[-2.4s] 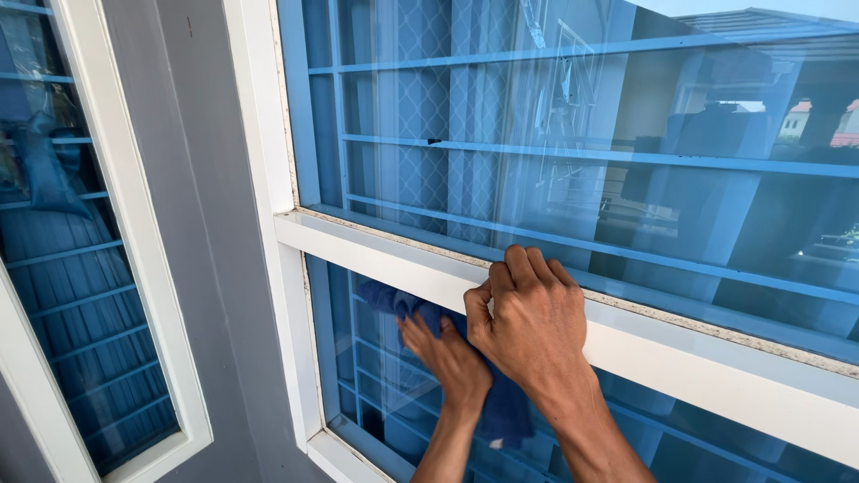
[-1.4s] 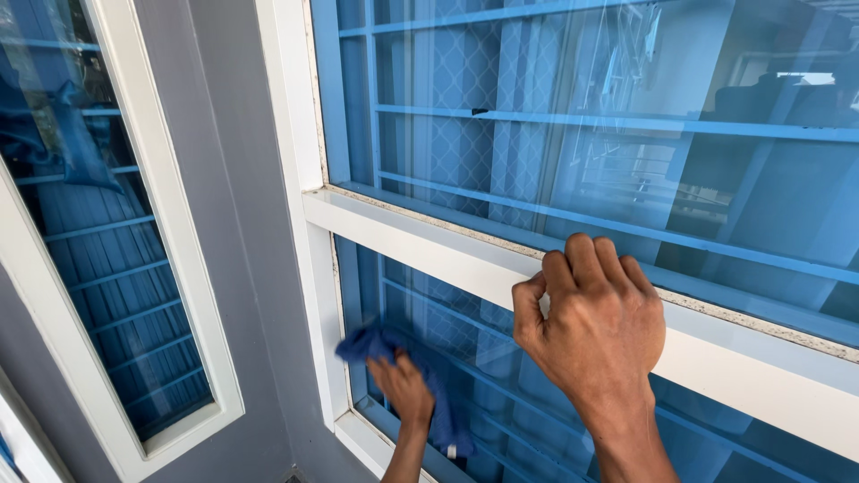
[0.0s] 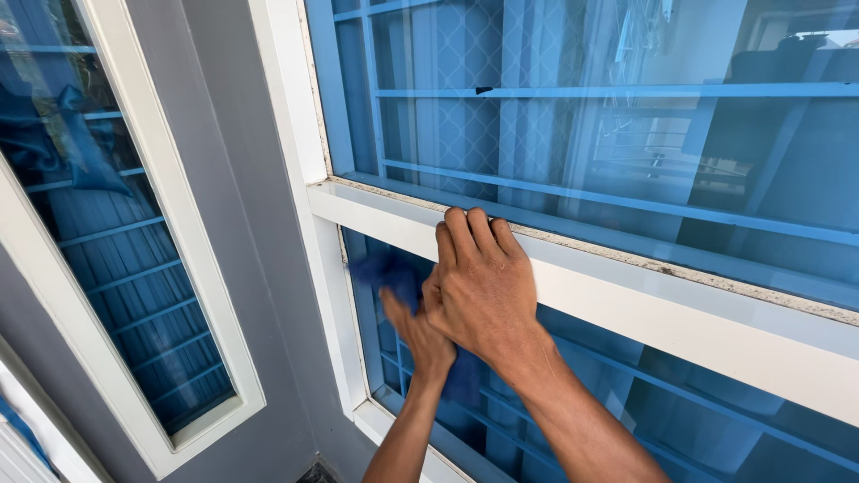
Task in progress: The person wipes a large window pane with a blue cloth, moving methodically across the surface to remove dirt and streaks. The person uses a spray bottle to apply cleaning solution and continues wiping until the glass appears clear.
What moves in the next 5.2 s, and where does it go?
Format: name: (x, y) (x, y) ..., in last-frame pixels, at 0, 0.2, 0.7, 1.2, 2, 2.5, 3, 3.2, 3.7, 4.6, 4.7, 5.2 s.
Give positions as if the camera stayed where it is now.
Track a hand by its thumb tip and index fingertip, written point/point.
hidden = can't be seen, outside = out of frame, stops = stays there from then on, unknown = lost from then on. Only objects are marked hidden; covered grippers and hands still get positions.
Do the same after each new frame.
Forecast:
blue cloth: (400, 288) (406, 274) (391, 414) (422, 347) (508, 361) (430, 377) (472, 389) (435, 364) (445, 368) outside (564, 450) outside
left hand: (449, 298)/(429, 277) (448, 291)/(405, 272) (389, 394)/(380, 393) (455, 361)/(436, 335) (531, 406)/(516, 352) (454, 386)/(442, 383) (496, 417)/(482, 391) (459, 375)/(449, 361) (465, 380)/(448, 369) (544, 425)/(536, 414) (545, 437)/(539, 425) outside/(576, 477)
right hand: (443, 277)/(455, 240) (451, 293)/(457, 233) (451, 292)/(463, 241) (449, 301)/(466, 255) (667, 312)/(678, 275) (675, 290)/(680, 249) (681, 289)/(684, 253) (683, 292)/(686, 256) (691, 286)/(697, 258) (662, 295)/(669, 252) (656, 319)/(663, 270) outside/(562, 460)

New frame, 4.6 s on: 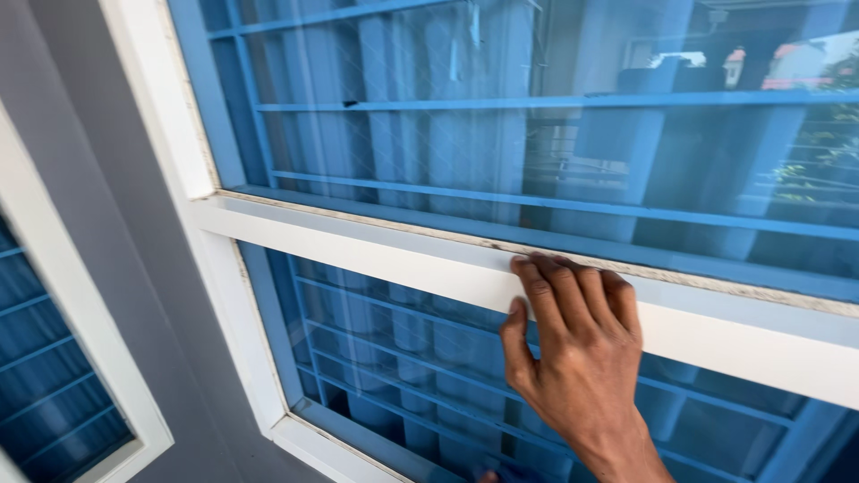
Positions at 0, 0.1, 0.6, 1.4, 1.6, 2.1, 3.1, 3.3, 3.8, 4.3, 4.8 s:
blue cloth: (510, 474) (491, 445) (501, 481) (479, 448) outside (548, 429) outside outside outside outside outside
left hand: (469, 424)/(462, 414) (472, 435)/(467, 425) outside/(505, 468) (483, 343)/(498, 307) (497, 344)/(519, 308) (473, 418)/(485, 383) (533, 450)/(554, 435) (547, 454)/(566, 429) (539, 457)/(565, 438) (540, 467)/(564, 448) (544, 472)/(562, 452)
right hand: (520, 297)/(522, 256) (520, 320)/(520, 273) (487, 479)/(490, 455) outside/(483, 432) outside (562, 467)/(538, 415) outside outside outside outside outside

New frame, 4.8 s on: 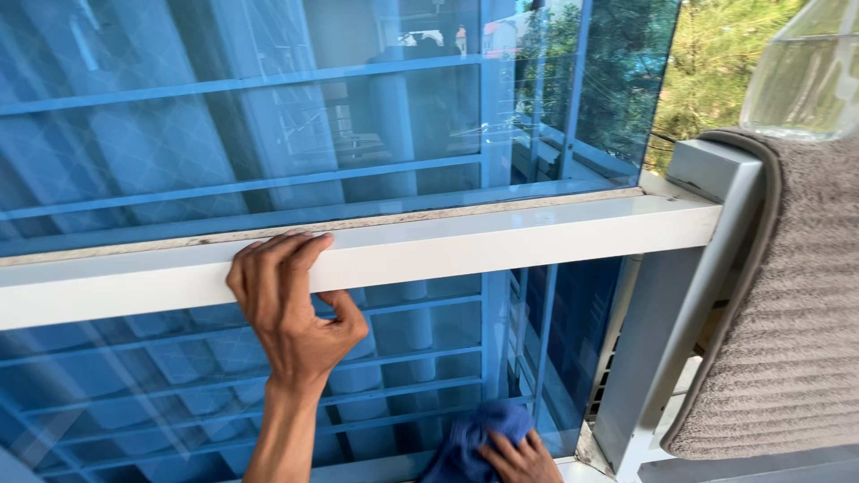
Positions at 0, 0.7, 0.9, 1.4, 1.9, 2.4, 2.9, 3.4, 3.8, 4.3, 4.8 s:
blue cloth: (476, 443) (482, 402) (536, 454) (551, 307) (546, 457) (565, 317) (564, 392) (547, 400) (558, 429) (628, 246) (599, 156)
left hand: (323, 287)/(326, 242) (458, 287)/(476, 230) (468, 280)/(487, 231) (462, 278)/(482, 227) (463, 284)/(484, 234) (467, 290)/(476, 240) (480, 289)/(482, 235) (479, 292)/(479, 232) (479, 290)/(479, 233) (471, 300)/(472, 241) (469, 301)/(473, 249)
right hand: (495, 455)/(478, 432) (511, 421)/(506, 386) (562, 476)/(541, 443) (567, 317)/(590, 263) (569, 464)/(583, 425) (603, 297)/(641, 276) (597, 386)/(605, 339) (575, 373)/(605, 342) (568, 407)/(604, 374) (622, 216)/(689, 198) (617, 139)/(643, 91)

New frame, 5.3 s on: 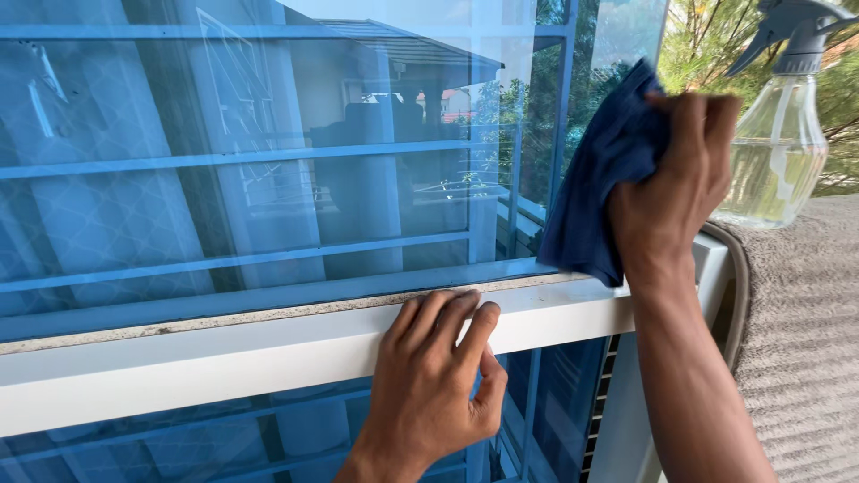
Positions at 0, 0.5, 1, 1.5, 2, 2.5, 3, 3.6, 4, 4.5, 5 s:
blue cloth: (604, 174) (595, 163) (595, 107) (614, 108) (583, 79) (576, 58) (585, 44) (530, 1) (588, 31) (599, 37) outside
left hand: (484, 353)/(490, 309) (458, 325)/(456, 306) (460, 295)/(448, 299) (406, 257)/(408, 224) (396, 222)/(399, 144) (424, 237)/(430, 138) (452, 256)/(457, 151) (468, 267)/(468, 152) (487, 292)/(492, 219) (481, 156)/(480, 70) (485, 62)/outside
right hand: (635, 130)/(642, 98) (612, 137)/(637, 96) (577, 107)/(626, 39) (621, 133)/(684, 26) (581, 72)/outside (588, 82)/outside (607, 60)/outside (549, 11)/outside (586, 26)/outside (584, 26)/outside outside

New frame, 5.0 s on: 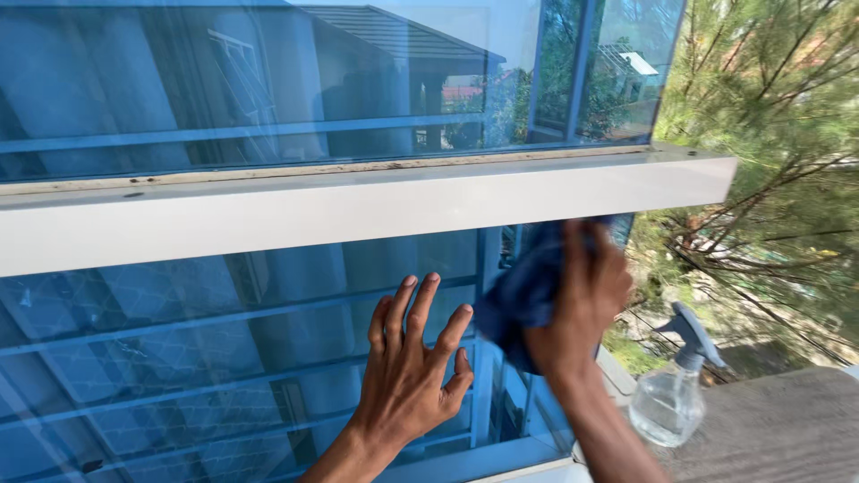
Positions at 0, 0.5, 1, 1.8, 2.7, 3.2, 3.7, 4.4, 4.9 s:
blue cloth: (530, 293) (501, 287) (466, 288) (488, 299) (482, 317) (478, 337) (470, 347) (472, 328) (479, 343)
left hand: (459, 356)/(466, 306) (437, 374)/(455, 328) (391, 361)/(412, 318) (375, 238)/(386, 160) (355, 212)/(376, 155) (350, 214)/(373, 158) (355, 220)/(376, 151) (355, 227)/(367, 159) (349, 220)/(370, 161)
right hand: (530, 286)/(568, 230) (506, 290)/(520, 230) (466, 299)/(482, 238) (489, 285)/(525, 229) (483, 305)/(491, 257) (470, 321)/(483, 275) (472, 326)/(484, 286) (473, 322)/(492, 277) (492, 326)/(514, 284)

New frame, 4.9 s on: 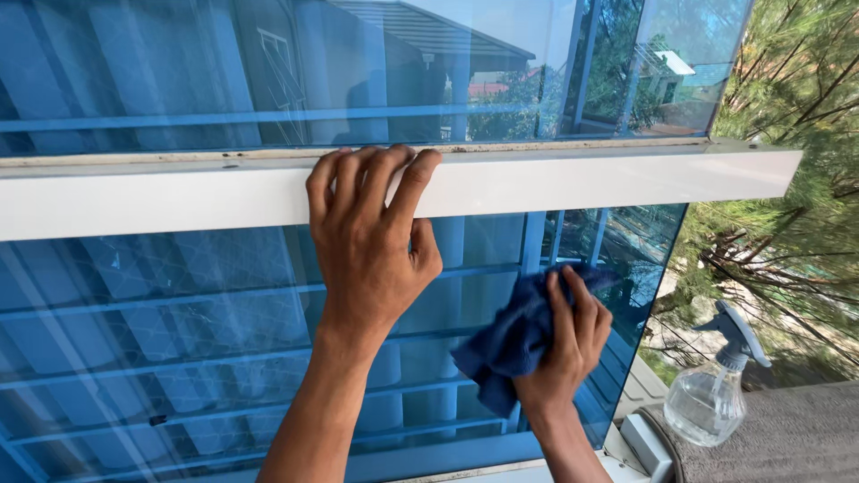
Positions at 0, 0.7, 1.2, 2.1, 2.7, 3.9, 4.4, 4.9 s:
blue cloth: (517, 333) (464, 359) (475, 381) (522, 433) (533, 428) (376, 439) (336, 395) (348, 361)
left hand: (404, 209)/(429, 153) (397, 212)/(426, 150) (398, 207)/(422, 144) (404, 215)/(428, 148) (350, 222)/(351, 143) (284, 200)/(272, 149) stops
right hand: (529, 317)/(554, 276) (473, 368)/(471, 322) (491, 391)/(487, 347) (530, 441)/(524, 408) (550, 415)/(556, 399) (384, 445)/(399, 400) (382, 399)/(363, 344) (378, 368)/(366, 310)

